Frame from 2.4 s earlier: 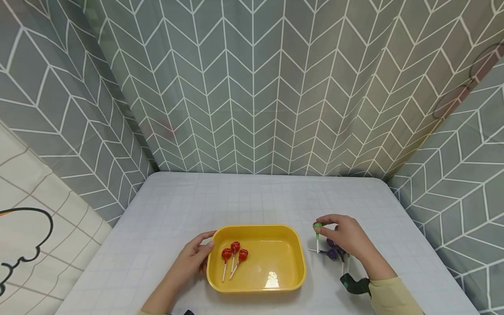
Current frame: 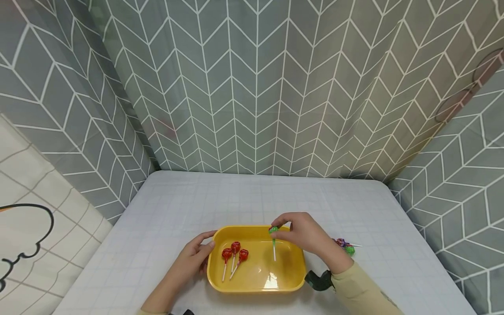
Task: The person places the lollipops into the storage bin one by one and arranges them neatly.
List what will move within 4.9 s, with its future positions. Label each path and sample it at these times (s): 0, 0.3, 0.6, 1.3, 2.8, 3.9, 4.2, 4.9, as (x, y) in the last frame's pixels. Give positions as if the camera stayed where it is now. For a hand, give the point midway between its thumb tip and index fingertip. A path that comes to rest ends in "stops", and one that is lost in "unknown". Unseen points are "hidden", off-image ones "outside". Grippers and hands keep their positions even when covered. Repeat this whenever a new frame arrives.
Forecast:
green lollipop with white stick: (273, 236) (268, 236) (264, 238) (256, 238) (252, 248) stops
right hand: (270, 235) (264, 236) (260, 237) (252, 237) (248, 249) (249, 254) stops

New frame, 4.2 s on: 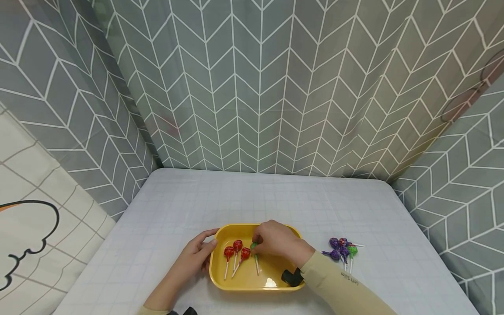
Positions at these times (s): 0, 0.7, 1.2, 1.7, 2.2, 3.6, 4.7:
right hand: (250, 253) (250, 252) (249, 251) (251, 251) (252, 247) (274, 226) (324, 227)

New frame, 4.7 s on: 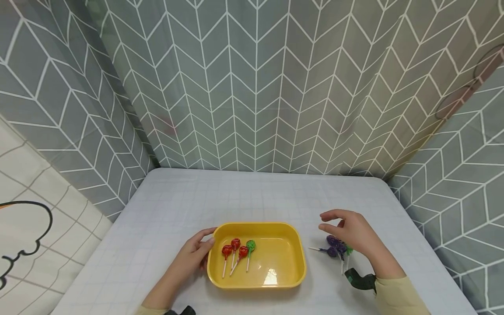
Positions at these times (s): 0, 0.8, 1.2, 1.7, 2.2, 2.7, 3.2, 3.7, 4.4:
right hand: (321, 225) (344, 237) (350, 241) (355, 248) (352, 248) stops

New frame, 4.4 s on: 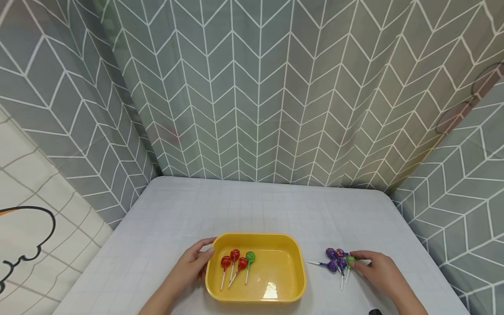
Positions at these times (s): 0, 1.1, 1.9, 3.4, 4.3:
green lollipop with white stick: (350, 263) (351, 262) (349, 258) (333, 246) (319, 240)
right hand: (350, 262) (351, 259) (348, 255) (331, 244) (317, 238)

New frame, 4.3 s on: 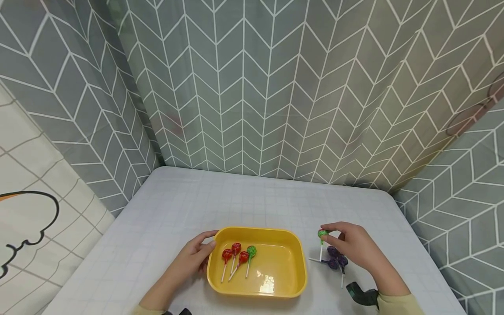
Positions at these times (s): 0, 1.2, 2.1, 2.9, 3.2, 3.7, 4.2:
green lollipop with white stick: (323, 239) (296, 236) (276, 240) (263, 242) (259, 247) (257, 252) (256, 261)
right hand: (321, 237) (294, 234) (273, 239) (259, 241) (256, 246) (255, 254) (254, 262)

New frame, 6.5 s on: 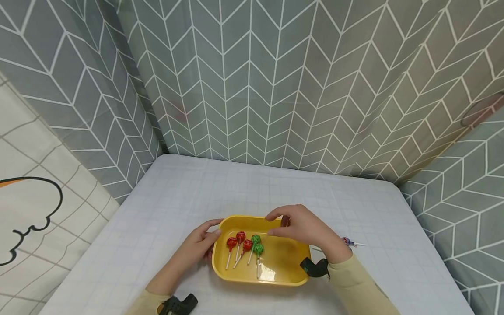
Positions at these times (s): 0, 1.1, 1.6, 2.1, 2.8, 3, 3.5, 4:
right hand: (265, 231) (275, 232) (277, 232) (283, 231) (297, 229) (301, 229) (315, 228) (337, 228)

